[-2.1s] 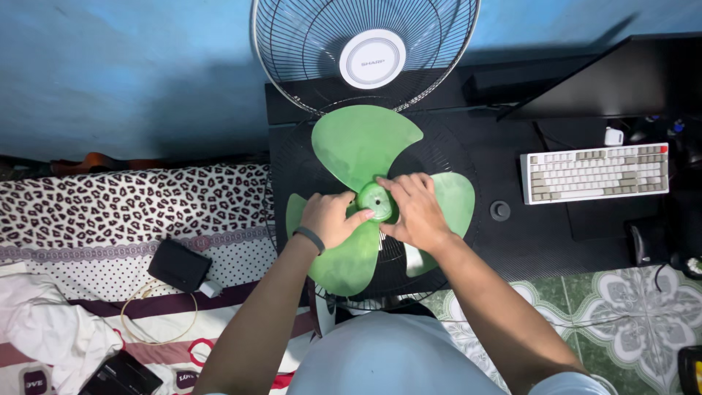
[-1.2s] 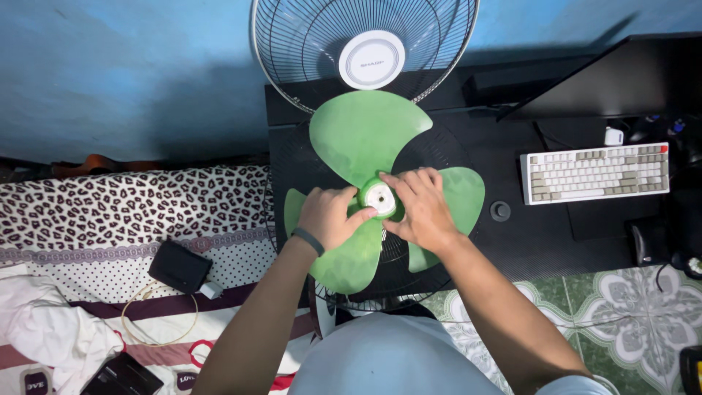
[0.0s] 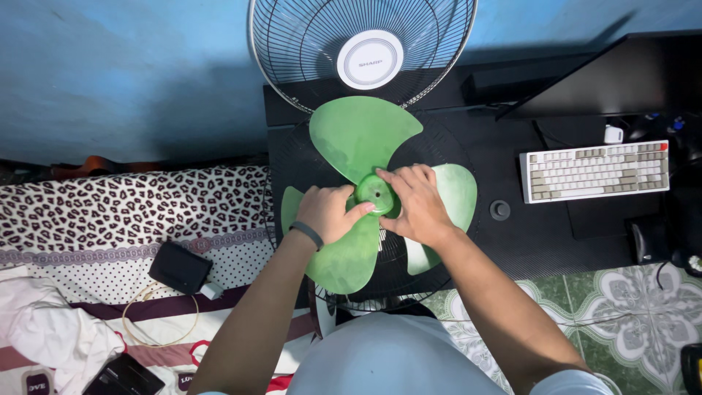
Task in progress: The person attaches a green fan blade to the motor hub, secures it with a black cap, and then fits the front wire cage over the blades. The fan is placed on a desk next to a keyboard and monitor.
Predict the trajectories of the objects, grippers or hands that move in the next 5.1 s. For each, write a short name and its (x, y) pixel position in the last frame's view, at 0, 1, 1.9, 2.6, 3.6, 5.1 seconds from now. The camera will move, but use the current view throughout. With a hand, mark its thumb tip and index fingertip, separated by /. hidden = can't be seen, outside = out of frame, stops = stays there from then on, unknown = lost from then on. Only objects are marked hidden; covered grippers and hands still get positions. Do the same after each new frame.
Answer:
black round cap: (499, 210) (499, 210) (499, 210) (499, 210) (495, 213) (377, 201)
left hand: (374, 207)/(353, 200) (373, 207)/(357, 203) (371, 209)/(356, 195) (373, 207)/(359, 178) (382, 220)/(374, 187) (387, 223)/(368, 173)
right hand: (382, 219)/(378, 170) (383, 221)/(374, 175) (381, 221)/(379, 175) (389, 227)/(390, 172) (492, 227)/(503, 209) (386, 214)/(375, 192)

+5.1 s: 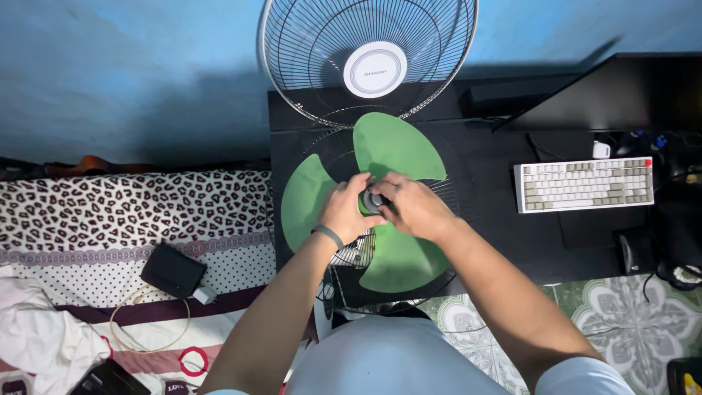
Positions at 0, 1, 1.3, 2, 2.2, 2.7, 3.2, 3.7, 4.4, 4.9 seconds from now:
left hand: (384, 223)/(366, 174) (383, 216)/(373, 174) (380, 214)/(376, 178) (380, 213)/(372, 180) (381, 211)/(374, 177) (378, 209)/(372, 175) (376, 217)/(374, 178) stops
right hand: (384, 212)/(374, 191) (367, 188)/(391, 200) (368, 189)/(393, 201) (376, 201)/(379, 182) (371, 199)/(382, 182) (372, 201)/(388, 185) (378, 218)/(371, 198) (381, 210)/(370, 198) (383, 209)/(372, 195) (380, 211)/(374, 193)

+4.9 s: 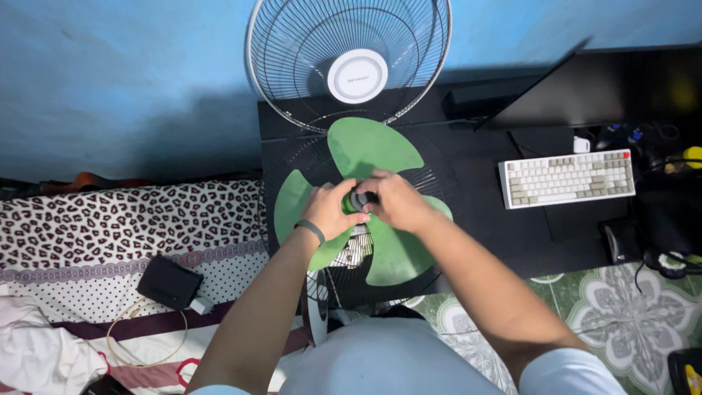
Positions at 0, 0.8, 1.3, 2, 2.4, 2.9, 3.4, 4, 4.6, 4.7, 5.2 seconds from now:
left hand: (367, 219)/(355, 181) (365, 221)/(349, 170) (361, 222)/(342, 188) (362, 219)/(349, 192) (361, 218)/(344, 195) (358, 217)/(349, 193) (367, 216)/(351, 188) (368, 216)/(365, 175) (357, 211)/(373, 186) (351, 203)/(362, 183) (366, 207)/(356, 192)
right hand: (365, 210)/(359, 193) (359, 212)/(371, 192) (356, 217)/(374, 189) (383, 232)/(395, 199) stops

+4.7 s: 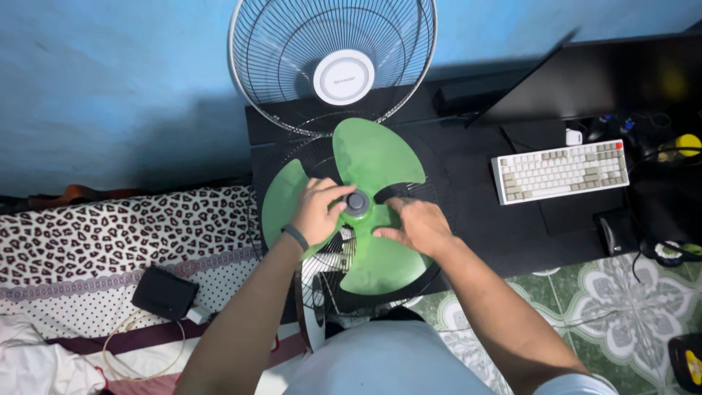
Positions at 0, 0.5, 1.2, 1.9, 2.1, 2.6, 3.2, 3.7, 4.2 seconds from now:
left hand: (344, 207)/(354, 187) (359, 210)/(349, 196) (355, 209)/(346, 195) (357, 230)/(336, 185) (353, 223)/(338, 190) stops
right hand: (374, 235)/(386, 202) (372, 235)/(386, 203) (371, 234)/(386, 202) (371, 223)/(378, 192) (347, 215)/(366, 195) (350, 208)/(361, 191) (351, 221)/(358, 190) (357, 214)/(355, 194) (359, 220)/(359, 193)

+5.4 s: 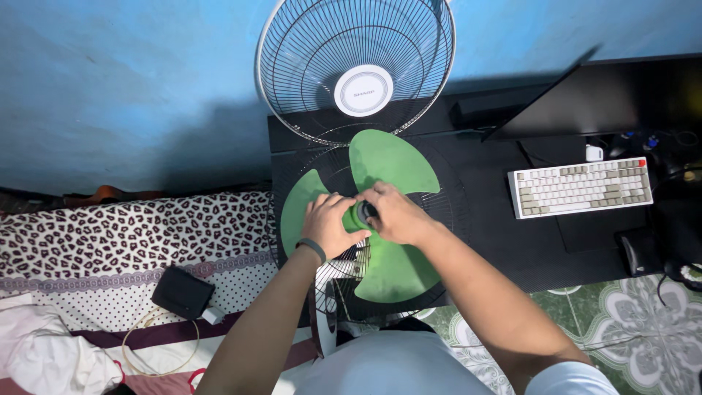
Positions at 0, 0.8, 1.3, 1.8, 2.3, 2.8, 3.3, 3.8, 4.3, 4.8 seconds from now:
left hand: (367, 236)/(353, 201) (368, 235)/(355, 201) (368, 234)/(354, 202) (367, 235)/(356, 204) (369, 235)/(357, 200) (366, 235)/(356, 200) (368, 235)/(356, 202) (368, 238)/(358, 203) (368, 238)/(358, 203) (353, 202)/(349, 180)
right hand: (369, 223)/(358, 197) (360, 210)/(379, 201) (366, 217)/(365, 204) (358, 205)/(387, 220) (361, 207)/(382, 214) (360, 205)/(387, 223) (360, 205)/(384, 216) (362, 219)/(383, 209) (361, 221)/(379, 208) (358, 219)/(378, 199)

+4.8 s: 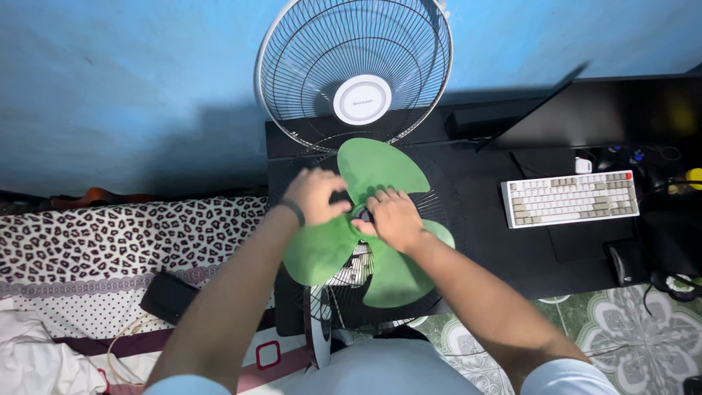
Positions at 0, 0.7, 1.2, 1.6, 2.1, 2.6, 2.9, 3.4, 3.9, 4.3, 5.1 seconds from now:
front wire fan cage: (356, 69) (359, 60) (359, 69) (360, 73) (362, 83) (342, 43) (325, 32) (310, 9) (345, 62) (338, 70) (346, 133)
left hand: (349, 208)/(345, 187) (336, 53)/outside (344, 69)/outside (342, 58)/outside (355, 47)/outside outside outside outside (180, 3)/(205, 50) (181, 41)/(200, 81) (209, 133)/(226, 159)
right hand: (353, 225)/(373, 206) (354, 226)/(372, 203) (352, 233)/(369, 210) (352, 237)/(370, 215) (352, 236)/(371, 216) (354, 234)/(373, 214) (353, 231)/(373, 209) (356, 231)/(376, 212) (361, 222)/(380, 206) (366, 220)/(386, 203) (429, 227)/(439, 188)

